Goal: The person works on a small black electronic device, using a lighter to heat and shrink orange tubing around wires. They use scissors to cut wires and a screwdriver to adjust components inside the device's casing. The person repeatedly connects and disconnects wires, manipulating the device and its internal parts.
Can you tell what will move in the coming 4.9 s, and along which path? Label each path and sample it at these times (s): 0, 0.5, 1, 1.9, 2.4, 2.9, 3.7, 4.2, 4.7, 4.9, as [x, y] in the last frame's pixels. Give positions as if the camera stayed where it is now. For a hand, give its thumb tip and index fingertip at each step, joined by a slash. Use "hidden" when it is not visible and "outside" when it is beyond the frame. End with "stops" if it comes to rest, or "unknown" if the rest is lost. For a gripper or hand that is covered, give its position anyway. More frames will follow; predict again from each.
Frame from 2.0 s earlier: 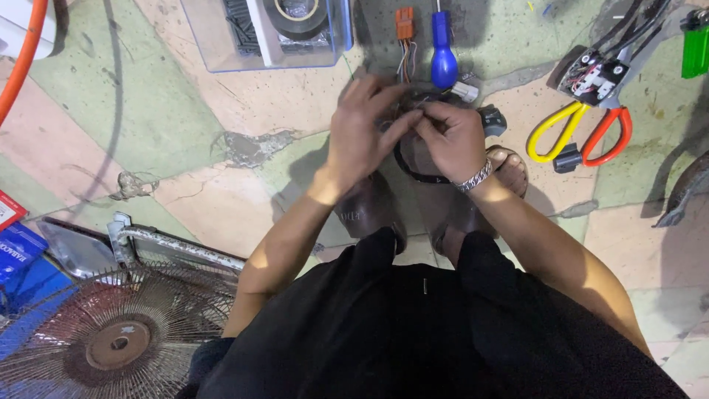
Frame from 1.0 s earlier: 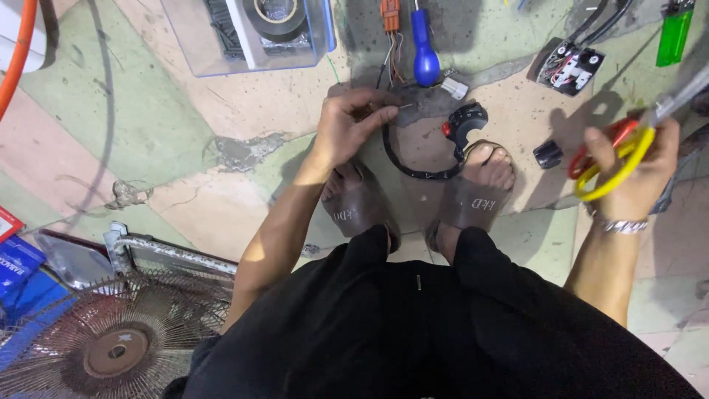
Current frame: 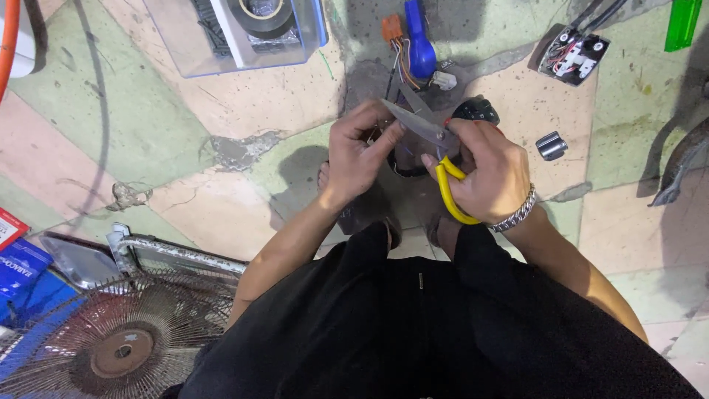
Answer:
scissors with yellow and red handles: [443, 146] [446, 145] [445, 146] [442, 159] [439, 159] [442, 162] [481, 107] [445, 79] stops
left hand: [407, 122]/[401, 130] [409, 119]/[402, 129] [410, 121]/[404, 123] [401, 127]/[402, 131] [398, 127]/[399, 135] [400, 129]/[398, 140] [390, 142]/[385, 136] [360, 104]/[365, 92] [396, 97]/[393, 74] [390, 100]/[390, 65]
right hand: [426, 161]/[447, 131] [433, 160]/[448, 122] [449, 157]/[449, 122] [433, 172]/[440, 144] [429, 175]/[441, 141] [432, 172]/[440, 149] [441, 128]/[461, 92] [415, 101]/[430, 70] [417, 108]/[427, 70] [417, 108]/[427, 70]

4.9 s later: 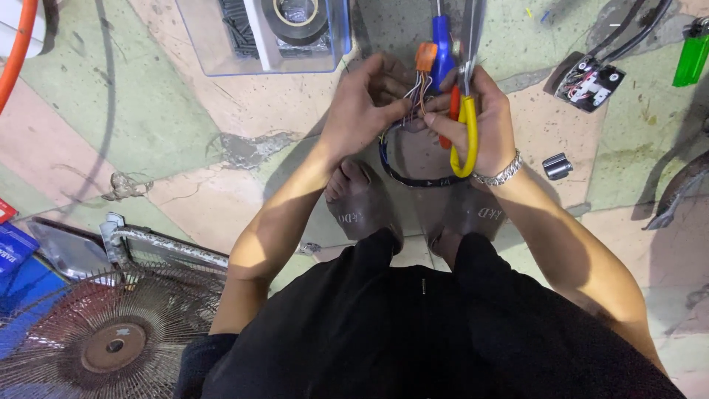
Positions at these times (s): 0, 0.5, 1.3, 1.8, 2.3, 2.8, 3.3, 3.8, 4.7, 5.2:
scissors with yellow and red handles: [464, 95] [472, 91] [459, 140] [459, 140] [463, 137] [461, 149] [520, 63] [506, 31] stops
black handlebar switch with wire harness and orange connector: [415, 182] [416, 183] [418, 183] [418, 183] [416, 184] [415, 185] [417, 197] [396, 206] [402, 196] [401, 196]
left hand: [404, 109]/[407, 76] [394, 117]/[417, 98] [423, 106]/[419, 101] [420, 108]/[413, 108] [417, 118]/[414, 125] [418, 129]/[415, 121] [421, 123]/[429, 101] [364, 114]/[359, 90] outside outside
right hand: [430, 119]/[443, 83] [435, 118]/[449, 84] [440, 149]/[462, 115] [445, 143]/[463, 113] [457, 136]/[467, 111] [447, 148]/[457, 127] [508, 90]/[528, 33] [398, 127]/[391, 99] [363, 79]/[370, 71] [372, 85]/[378, 72]

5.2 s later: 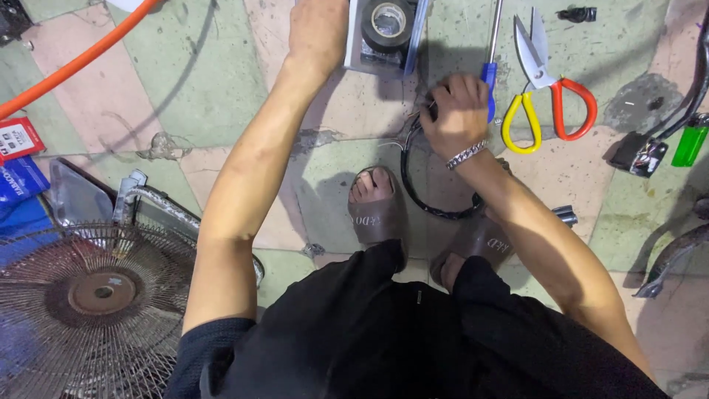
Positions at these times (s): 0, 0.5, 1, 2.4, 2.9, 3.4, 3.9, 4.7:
black handlebar switch with wire harness and orange connector: [425, 207] [427, 212] [429, 210] [428, 192] stops
left hand: [346, 6]/outside [336, 7]/outside [388, 115]/[391, 108] [399, 118]/[409, 115] stops
right hand: [424, 106]/[433, 97] [434, 112]/[442, 97] [436, 115]/[442, 105] [424, 135]/[430, 127] [427, 136]/[431, 126] stops

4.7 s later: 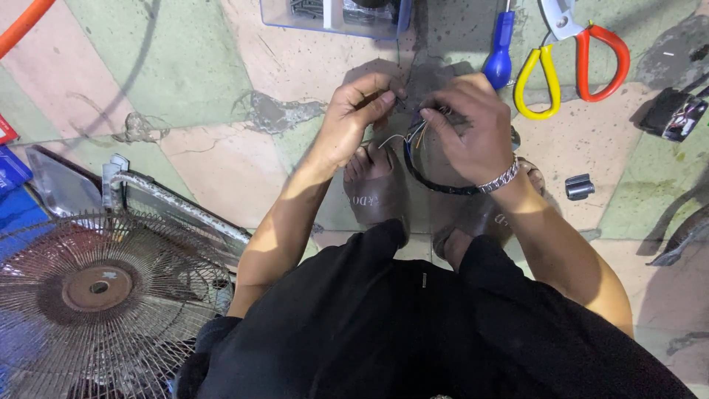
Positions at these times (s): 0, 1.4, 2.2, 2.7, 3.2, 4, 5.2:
left hand: [390, 100]/[402, 96] [421, 101]/[415, 91] [422, 80]/[419, 69] [412, 111]/[416, 106] [415, 123]/[419, 113] [416, 116]/[420, 106] [418, 112]/[419, 99]
right hand: [426, 114]/[429, 102] [431, 106]/[432, 84] [454, 104]/[455, 91] [484, 129]/[481, 123] [501, 118]/[501, 111] [514, 89]/[512, 81] [525, 92]/[520, 84]

